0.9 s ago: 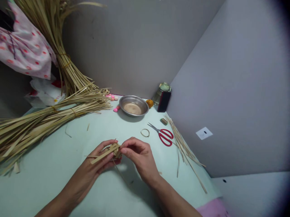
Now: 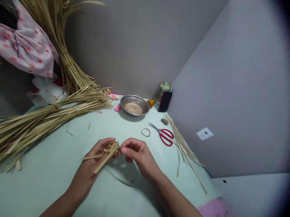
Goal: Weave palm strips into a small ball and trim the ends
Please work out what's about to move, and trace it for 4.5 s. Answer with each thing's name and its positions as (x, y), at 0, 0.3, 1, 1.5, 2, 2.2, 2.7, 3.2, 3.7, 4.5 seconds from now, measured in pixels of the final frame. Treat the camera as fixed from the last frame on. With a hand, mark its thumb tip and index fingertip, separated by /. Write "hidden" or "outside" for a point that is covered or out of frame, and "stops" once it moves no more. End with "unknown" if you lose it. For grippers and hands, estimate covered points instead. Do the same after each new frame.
small woven palm-strip ball: (114, 149) (112, 147) (114, 150) (113, 149) (113, 148) (113, 150) (115, 150) (120, 159) (114, 151) (120, 147)
left hand: (112, 150)/(114, 141) (111, 147)/(112, 139) (113, 152)/(112, 143) (113, 151)/(111, 142) (112, 151)/(111, 142) (114, 152)/(113, 145) (115, 150)/(115, 143) (121, 154)/(124, 152) (112, 144)/(116, 149) (115, 150)/(110, 137)
right hand: (120, 149)/(121, 151) (117, 151)/(120, 154) (115, 158)/(122, 159) (115, 153)/(119, 156) (114, 153)/(116, 155) (116, 149)/(118, 153) (119, 147)/(121, 149) (122, 144)/(124, 147) (114, 160)/(115, 139) (117, 149)/(121, 142)

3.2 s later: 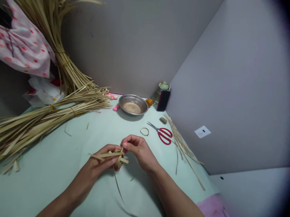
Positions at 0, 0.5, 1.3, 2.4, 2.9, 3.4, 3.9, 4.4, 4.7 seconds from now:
small woven palm-strip ball: (119, 159) (113, 150) (119, 146) (110, 143) (112, 146) (116, 148) (114, 144) (109, 147) (111, 148)
left hand: (120, 154)/(123, 151) (110, 143)/(115, 149) (114, 149)/(109, 136) (108, 143)/(109, 139) (112, 146)/(109, 140) (117, 150)/(114, 142) (114, 147)/(107, 138) (105, 141)/(111, 134) (110, 146)/(110, 136)
right hand: (120, 143)/(122, 146) (113, 160)/(113, 138) (115, 149)/(120, 142) (108, 162)/(114, 135) (118, 153)/(114, 152) (119, 149)/(123, 145) (122, 149)/(121, 148) (116, 156)/(112, 155) (115, 156)/(110, 157)

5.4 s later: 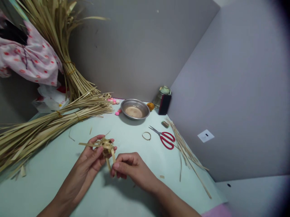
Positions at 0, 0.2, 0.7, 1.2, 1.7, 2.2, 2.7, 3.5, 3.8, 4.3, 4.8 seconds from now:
small woven palm-strip ball: (107, 148) (108, 149) (109, 148) (111, 150) (111, 149) (111, 149) (112, 150) (111, 153) stops
left hand: (105, 142)/(105, 136) (103, 144)/(104, 138) (105, 146)/(105, 138) (107, 148)/(107, 139) (106, 148)/(107, 139) (109, 148)/(106, 140) (112, 150)/(106, 136) (113, 151)/(108, 138) (111, 151)/(107, 140) (112, 151)/(106, 138) (106, 148)/(108, 143)
right hand: (111, 165)/(114, 177) (110, 168)/(114, 179) (111, 167)/(113, 176) (114, 163)/(116, 173) (115, 163)/(117, 172) (115, 164)/(116, 173) (117, 158)/(120, 170) (114, 163)/(116, 178) (111, 166)/(113, 181) (113, 163)/(112, 174) (116, 163)/(116, 174)

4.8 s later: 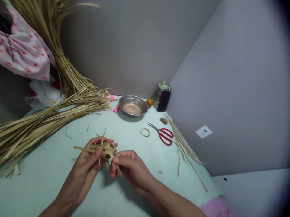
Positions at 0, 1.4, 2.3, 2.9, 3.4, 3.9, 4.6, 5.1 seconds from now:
left hand: (103, 145)/(105, 140) (111, 151)/(110, 146) (108, 150)/(107, 147) (109, 149)/(107, 146) (103, 144)/(102, 140) (106, 146)/(104, 143) (104, 146)/(103, 144) (108, 149)/(105, 145)
right hand: (113, 160)/(113, 171) (116, 154)/(123, 166) (115, 151)/(121, 167) (115, 149)/(117, 166) (114, 154)/(115, 161) (114, 153)/(117, 160) (114, 156)/(121, 163) (114, 156)/(119, 165)

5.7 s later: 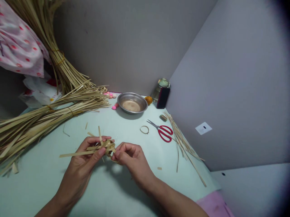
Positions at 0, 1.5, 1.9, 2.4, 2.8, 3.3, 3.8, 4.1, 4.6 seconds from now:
right hand: (114, 154)/(117, 161) (111, 151)/(118, 162) (113, 152)/(119, 164) (112, 151)/(119, 163) (112, 152)/(117, 161) (112, 152)/(117, 160) (112, 149)/(123, 160) (113, 148)/(118, 158) (115, 150)/(117, 155)

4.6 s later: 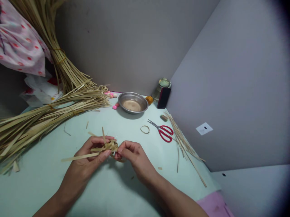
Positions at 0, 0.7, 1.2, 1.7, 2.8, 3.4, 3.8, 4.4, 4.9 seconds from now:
small woven palm-strip ball: (112, 147) (112, 147) (112, 147) (111, 148) (112, 149) (113, 150) (113, 149) (111, 150) (115, 159)
left hand: (109, 148)/(107, 144) (111, 149)/(108, 145) (109, 147)/(106, 143) (107, 147)/(103, 145) (108, 146)/(106, 145) (107, 147)/(108, 145) (110, 147)/(109, 146) (109, 144)/(108, 144) (116, 150)/(117, 152)
right hand: (116, 149)/(118, 154) (118, 148)/(117, 155) (117, 146)/(118, 156) (116, 152)/(120, 157) (115, 152)/(121, 157) (120, 158)/(123, 162) (115, 154)/(122, 159) (111, 158)/(116, 161) (118, 150)/(117, 149)

